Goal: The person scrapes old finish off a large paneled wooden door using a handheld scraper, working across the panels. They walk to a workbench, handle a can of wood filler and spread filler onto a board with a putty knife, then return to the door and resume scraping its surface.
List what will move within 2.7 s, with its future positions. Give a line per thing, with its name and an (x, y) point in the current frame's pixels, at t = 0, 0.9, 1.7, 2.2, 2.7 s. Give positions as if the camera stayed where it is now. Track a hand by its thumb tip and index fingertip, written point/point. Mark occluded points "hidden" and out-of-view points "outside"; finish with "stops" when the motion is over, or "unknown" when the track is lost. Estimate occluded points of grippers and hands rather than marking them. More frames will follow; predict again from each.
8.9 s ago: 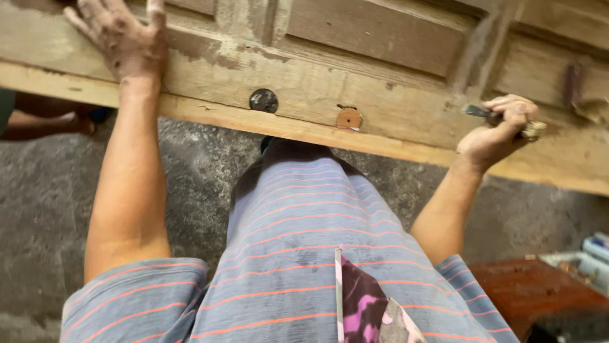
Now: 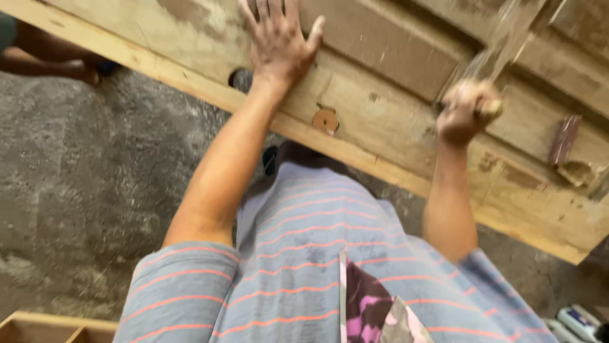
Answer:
handheld metal scraper: (476, 107) (478, 77) (499, 58) (470, 101) (482, 115)
right hand: (486, 64)/(478, 83) (471, 53)/(464, 77) (483, 46)/(475, 72) (490, 48)/(484, 68) (484, 82)/(474, 102)

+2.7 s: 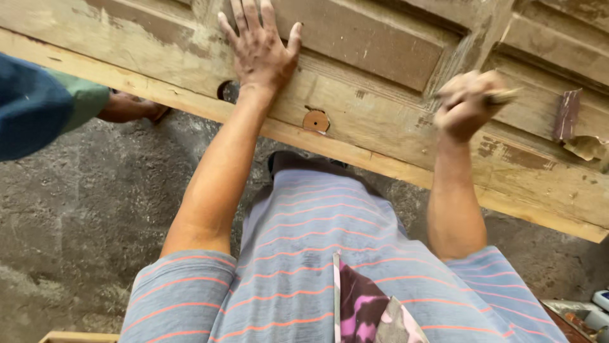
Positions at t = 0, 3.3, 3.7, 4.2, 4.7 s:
handheld metal scraper: (479, 97) outside (452, 64) (437, 77) (453, 75)
left hand: (295, 25)/outside (292, 29)/(259, 1) (280, 19)/outside (287, 42)/(274, 13) (245, 51)/(235, 14)
right hand: (476, 63)/(468, 85) outside (438, 62)/(455, 48) (416, 101)/(437, 99) (444, 86)/(462, 70)

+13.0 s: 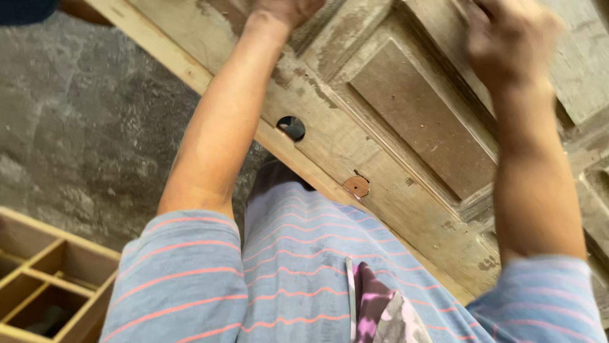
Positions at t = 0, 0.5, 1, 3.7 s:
handheld metal scraper: (481, 11) outside (495, 17) (348, 59)
right hand: (490, 27)/(484, 19) (470, 6)/(469, 0) (485, 19)/(491, 11) (342, 80)/(339, 47)

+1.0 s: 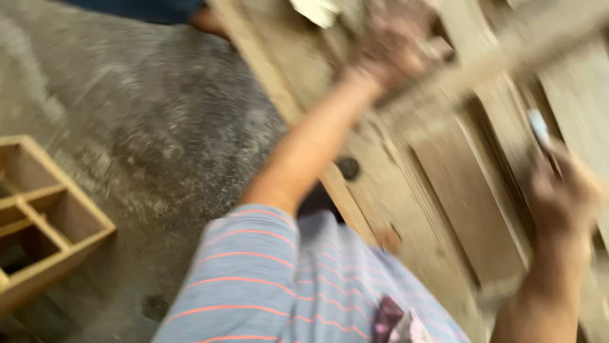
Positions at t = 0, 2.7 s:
handheld metal scraper: (546, 143) (415, 138)
left hand: (445, 46)/(427, 4) (392, 59)/(383, 28)
right hand: (537, 142)/(543, 137) (403, 152)/(411, 125)

